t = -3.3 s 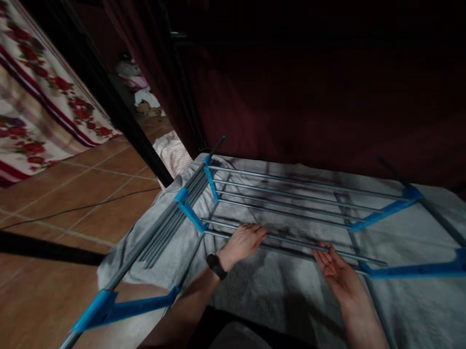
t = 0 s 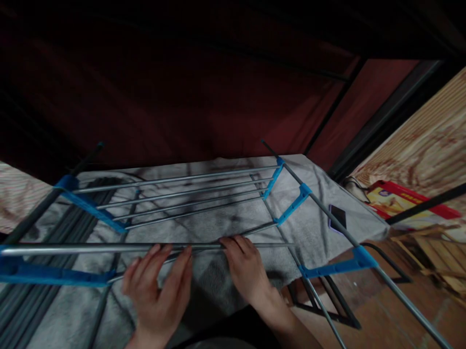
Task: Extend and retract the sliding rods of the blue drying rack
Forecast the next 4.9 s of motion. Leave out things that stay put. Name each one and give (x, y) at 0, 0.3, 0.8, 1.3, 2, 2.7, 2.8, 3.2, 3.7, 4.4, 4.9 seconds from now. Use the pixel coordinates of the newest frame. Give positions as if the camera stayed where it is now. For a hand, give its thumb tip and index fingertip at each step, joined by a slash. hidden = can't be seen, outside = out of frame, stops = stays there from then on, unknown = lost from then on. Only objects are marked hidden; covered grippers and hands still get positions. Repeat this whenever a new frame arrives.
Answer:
silver metal rod: (211, 246) (225, 202) (216, 230) (215, 249) (220, 265) (228, 267) (228, 267) (227, 267) (226, 268) (226, 263) (211, 248)
left hand: (184, 262)/(191, 249) (189, 255)/(172, 234) (177, 263)/(186, 248) (187, 264)/(194, 256) (209, 273)/(213, 269) (209, 283)/(210, 276) (206, 282)/(205, 278) (205, 283)/(205, 277) (206, 285)/(205, 277) (201, 277)/(205, 272) (183, 266)/(187, 263)
right hand: (230, 254)/(217, 242) (223, 226)/(219, 221) (216, 225)/(218, 219) (240, 237)/(242, 233) (262, 241)/(264, 240) (265, 249)/(266, 247) (270, 250)/(270, 247) (272, 249)/(273, 246) (277, 245)/(278, 243) (246, 252)/(247, 248) (221, 247)/(215, 243)

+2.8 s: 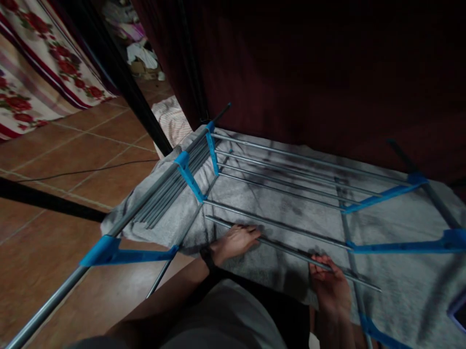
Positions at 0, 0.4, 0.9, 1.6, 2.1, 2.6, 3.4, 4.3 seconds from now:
silver metal rod: (277, 246) (276, 246) (274, 245) (280, 242) (279, 222) (427, 248) (275, 232) (261, 237)
left hand: (258, 244)/(257, 241) (257, 244)/(257, 239) (256, 246)/(257, 239) (255, 237)/(257, 235) (249, 221)/(250, 220) (264, 233)/(274, 216) (277, 259)/(284, 257) (253, 238)/(257, 237)
right hand: (327, 264)/(329, 262) (330, 266)/(333, 264) (339, 266)/(342, 265) (306, 248)/(307, 245) (302, 229)/(292, 220) (425, 242)/(422, 227) (283, 240)/(273, 227) (293, 256)/(287, 243)

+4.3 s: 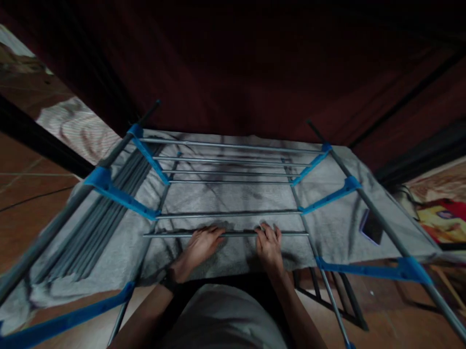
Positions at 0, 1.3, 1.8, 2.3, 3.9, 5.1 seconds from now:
silver metal rod: (229, 233) (239, 235) (243, 237) (241, 234) (240, 235) (240, 225)
left hand: (222, 238)/(226, 235) (221, 240)/(224, 236) (221, 244)/(224, 238) (218, 241)/(219, 237) (217, 237)/(221, 237) (215, 231)/(219, 229)
right hand: (261, 238)/(254, 229) (300, 227)/(300, 231) (301, 232)/(299, 232) (300, 232)/(300, 232) unknown

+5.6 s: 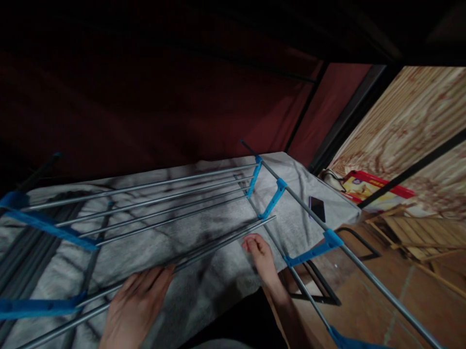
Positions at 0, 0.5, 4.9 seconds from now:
silver metal rod: (195, 258) (194, 260) (212, 269)
left hand: (161, 285)/(176, 271) (156, 287)/(177, 267) (146, 313)/(140, 314)
right hand: (248, 241)/(244, 241) (221, 255)/(205, 251) unknown

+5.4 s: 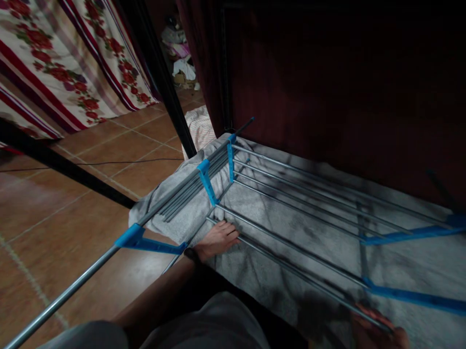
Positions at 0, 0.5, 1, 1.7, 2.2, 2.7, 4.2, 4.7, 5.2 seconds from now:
silver metal rod: (278, 262) (276, 264) (285, 266) (280, 257) (275, 252) (276, 254) (274, 258) stops
left hand: (239, 242)/(234, 239) (242, 248)/(235, 243) (228, 230)/(226, 229) (222, 226)/(226, 222) unknown

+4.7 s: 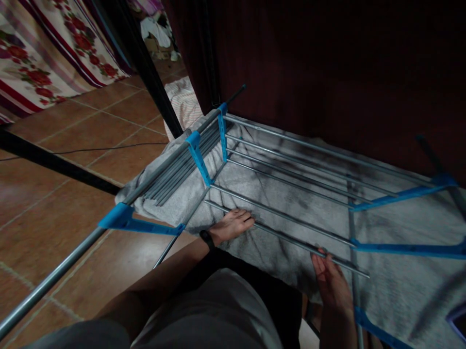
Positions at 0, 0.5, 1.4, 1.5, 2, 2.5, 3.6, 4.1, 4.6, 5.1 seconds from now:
silver metal rod: (273, 231) (273, 232) (273, 232) (273, 231) (268, 226) (271, 226) (397, 240) (333, 202) (277, 214) (269, 213)
left hand: (248, 224)/(250, 225) (247, 224)/(253, 223) (248, 226)/(254, 224) (249, 226)/(256, 224) (248, 224)/(255, 221) (252, 224)/(255, 221) (254, 216)/(265, 208) (251, 223)/(267, 221) (260, 226)/(277, 223) (252, 215)/(263, 209)
right hand: (326, 258)/(327, 257) (326, 260)/(328, 257) (307, 252)/(309, 248) (308, 250)/(309, 248) (301, 243)/(303, 240) (300, 240)/(301, 239) (389, 244)/(383, 227) (349, 235)/(347, 216) (284, 222)/(275, 208) (274, 219)/(269, 207)

